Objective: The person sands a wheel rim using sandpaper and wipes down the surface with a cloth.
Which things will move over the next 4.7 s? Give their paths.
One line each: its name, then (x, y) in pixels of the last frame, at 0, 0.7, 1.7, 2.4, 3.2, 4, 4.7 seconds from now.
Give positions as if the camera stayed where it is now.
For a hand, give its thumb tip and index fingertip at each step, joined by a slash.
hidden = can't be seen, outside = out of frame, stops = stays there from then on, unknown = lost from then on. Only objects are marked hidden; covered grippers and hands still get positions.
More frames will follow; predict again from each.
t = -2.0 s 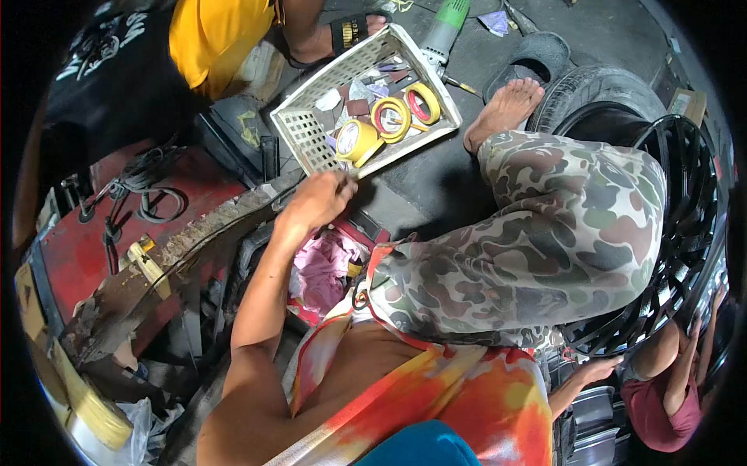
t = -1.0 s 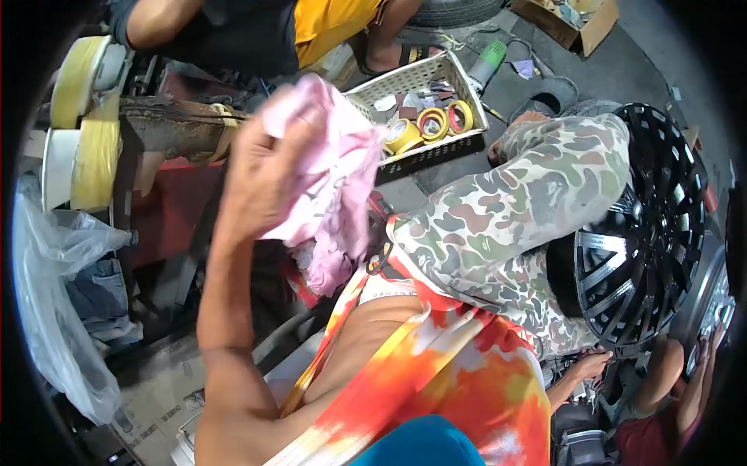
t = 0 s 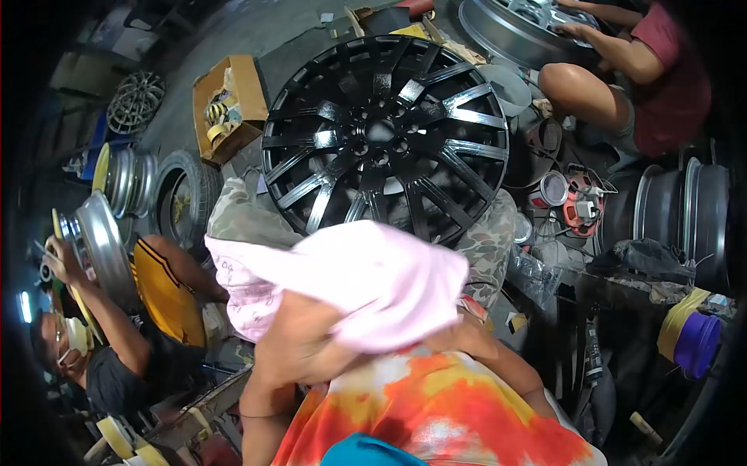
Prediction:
pink cloth: (350, 280) (288, 307) (356, 291) (360, 289) (302, 258) (300, 221) (306, 211)
translucent plastic bowl: (502, 90) (502, 90) (502, 90) (502, 90) (502, 90) (501, 91) (505, 113)
left hand: (371, 324)/(379, 286) (368, 354)/(369, 336) (346, 312)/(341, 304) (365, 295)/(358, 294) (223, 197)/(221, 214) (223, 187)/(223, 214) (227, 178)/(228, 205)
right hand: (391, 314)/(376, 293) (397, 352)/(401, 342) (544, 223)/(524, 233) (523, 321)/(522, 323) (522, 314)/(527, 317) (513, 111)/(512, 102) (519, 136)/(520, 133)

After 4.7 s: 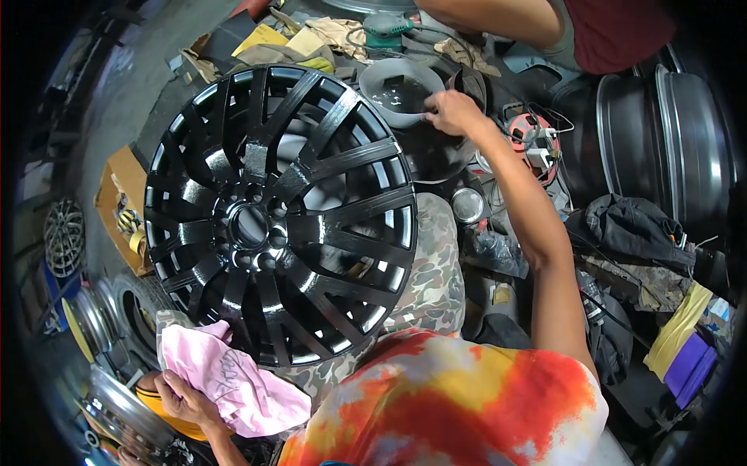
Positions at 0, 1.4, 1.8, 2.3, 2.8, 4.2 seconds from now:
pink cloth: (231, 379) (229, 382) (233, 379) (233, 380) (234, 381) (234, 399)
small dark sandpaper piece: hidden hidden hidden (386, 103) (410, 95) (439, 72)
left hand: (161, 369)/(178, 382) (168, 374)/(181, 380) (162, 371)/(179, 383) (160, 365)/(169, 371) (161, 364)/(174, 376) (180, 406)/(191, 407)
right hand: (428, 112)/(429, 106) (402, 85)/(413, 63) (396, 104)/(400, 105) (402, 109)/(402, 101) (419, 89)/(414, 73) (420, 79)/(422, 78)

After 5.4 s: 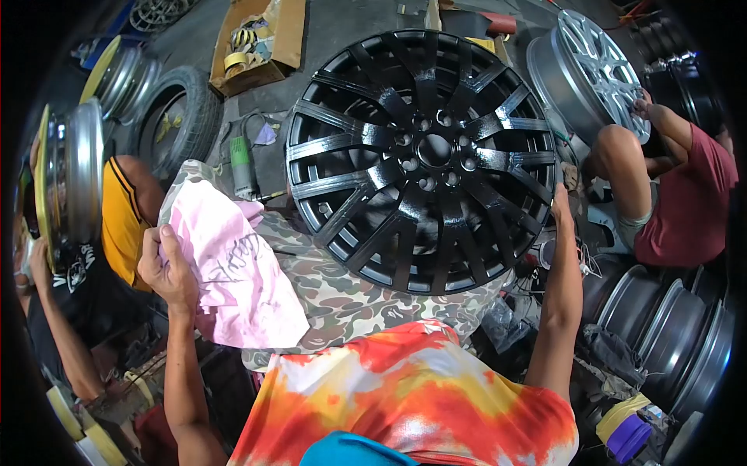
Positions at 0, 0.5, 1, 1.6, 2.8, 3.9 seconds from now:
pink cloth: (236, 268) (234, 269) (238, 269) (244, 258) (266, 317) (266, 317)
cardboard scrap with yellow putty: hidden hidden hidden hidden (424, 341) (476, 346)
left hand: (163, 223)/(172, 238) (161, 224)/(169, 242) (167, 218)/(174, 232) (177, 201)/(184, 220) (449, 358)/(444, 352) (495, 349)/(500, 345)
right hand: (544, 183)/(544, 182) (537, 181)/(533, 182) (541, 181)/(539, 183) (561, 195)/(561, 210) (444, 345)/(445, 344) (495, 358)/(495, 352)

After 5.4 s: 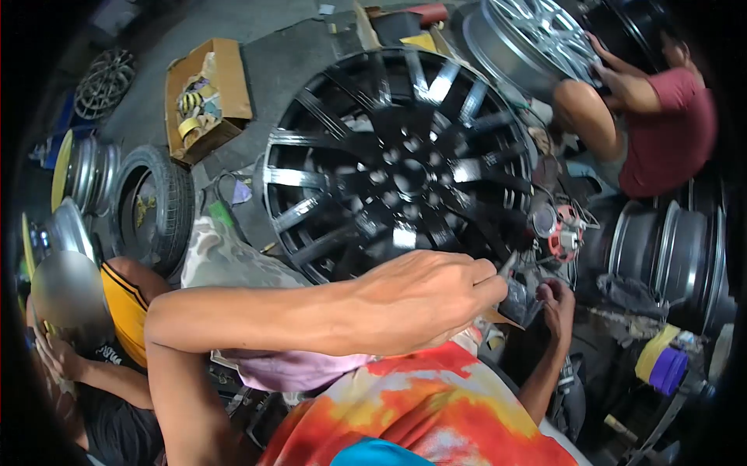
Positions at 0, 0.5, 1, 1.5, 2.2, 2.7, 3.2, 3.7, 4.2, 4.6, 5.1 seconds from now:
cardboard scrap with yellow putty: (500, 317) (413, 210) (310, 87) (315, 90) (316, 90) (247, 66) (247, 72) (250, 71) (255, 70) stops
thin metal blade: (509, 266) (453, 126) (353, 122) (343, 119) (345, 119) (341, 99) (333, 84) (324, 87) stops
left hand: (458, 315)/(468, 298) (381, 210)/(380, 199) (298, 95)/(291, 97) (302, 99)/(294, 96) (302, 98)/(294, 94) (239, 76)/(232, 77) (241, 81)/(230, 80) (240, 79)/(236, 82) (246, 79)/(239, 78) stops
right hand: (544, 283)/(542, 281) (461, 136)/(458, 122) (372, 132)/(364, 112) (362, 129)/(351, 110) (361, 130)/(354, 116) (349, 106)/(353, 97) (347, 93)/(341, 79) stops

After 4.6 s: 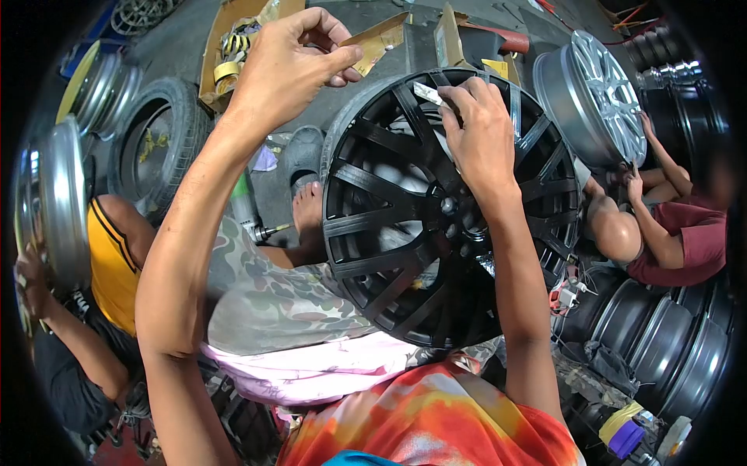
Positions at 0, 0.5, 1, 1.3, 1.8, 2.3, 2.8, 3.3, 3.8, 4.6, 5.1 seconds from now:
cardboard scrap with yellow putty: (377, 42) (379, 44) (386, 51) (395, 51) (380, 45) (381, 47) (383, 48) (381, 47) (344, 34) (329, 35) (332, 36)
thin metal blade: (431, 96) (432, 93) (426, 88) (418, 88) (437, 92) (429, 89) (431, 82) stops
left hand: (359, 47)/(349, 43) (363, 48)/(354, 46) (373, 55)/(359, 51) (379, 57)/(369, 51) (364, 51)/(353, 47) (365, 50)/(356, 47) (365, 50)/(351, 49) (365, 47)/(353, 47) (329, 38)/(317, 39) (312, 41)/(302, 42) unknown
right hand: (449, 107)/(446, 90) (451, 105)/(447, 89) (449, 108)/(448, 87) (437, 110)/(436, 89) (456, 110)/(455, 91) (454, 94)/(447, 81) (455, 81)/(446, 70) (453, 82)/(444, 69) (453, 75)/(440, 59) stops

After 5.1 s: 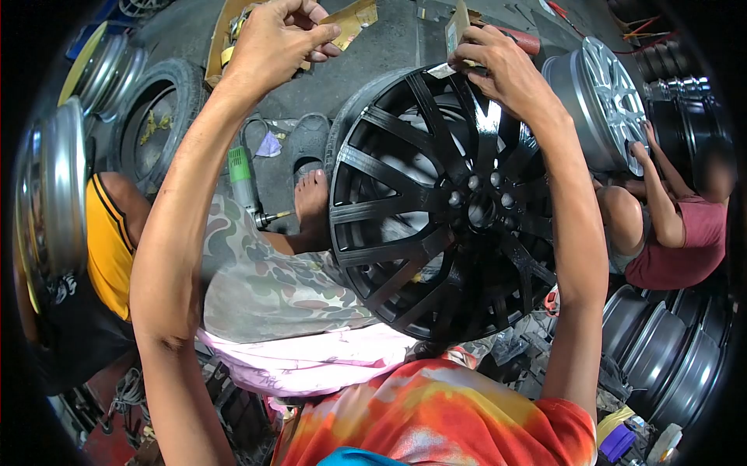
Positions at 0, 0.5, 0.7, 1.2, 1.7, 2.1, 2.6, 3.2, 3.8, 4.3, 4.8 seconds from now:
cardboard scrap with yellow putty: (351, 21) (354, 23) (355, 23) (360, 24) (360, 24) (362, 25) (395, 48) (396, 47) (408, 53) (418, 52) (408, 47)
thin metal blade: (444, 70) (447, 70) (442, 71) (443, 72) (442, 71) (459, 91) (444, 87) (442, 87) (437, 88) (429, 90) (445, 86)
right hand: (470, 69)/(459, 52) (475, 71)/(462, 52) (471, 71)/(459, 53) (470, 71)/(459, 55) (469, 71)/(457, 52) (482, 102)/(478, 86) (462, 103)/(459, 86) (461, 105)/(457, 87) (461, 105)/(457, 87) (454, 109)/(448, 92) (462, 103)/(457, 86)

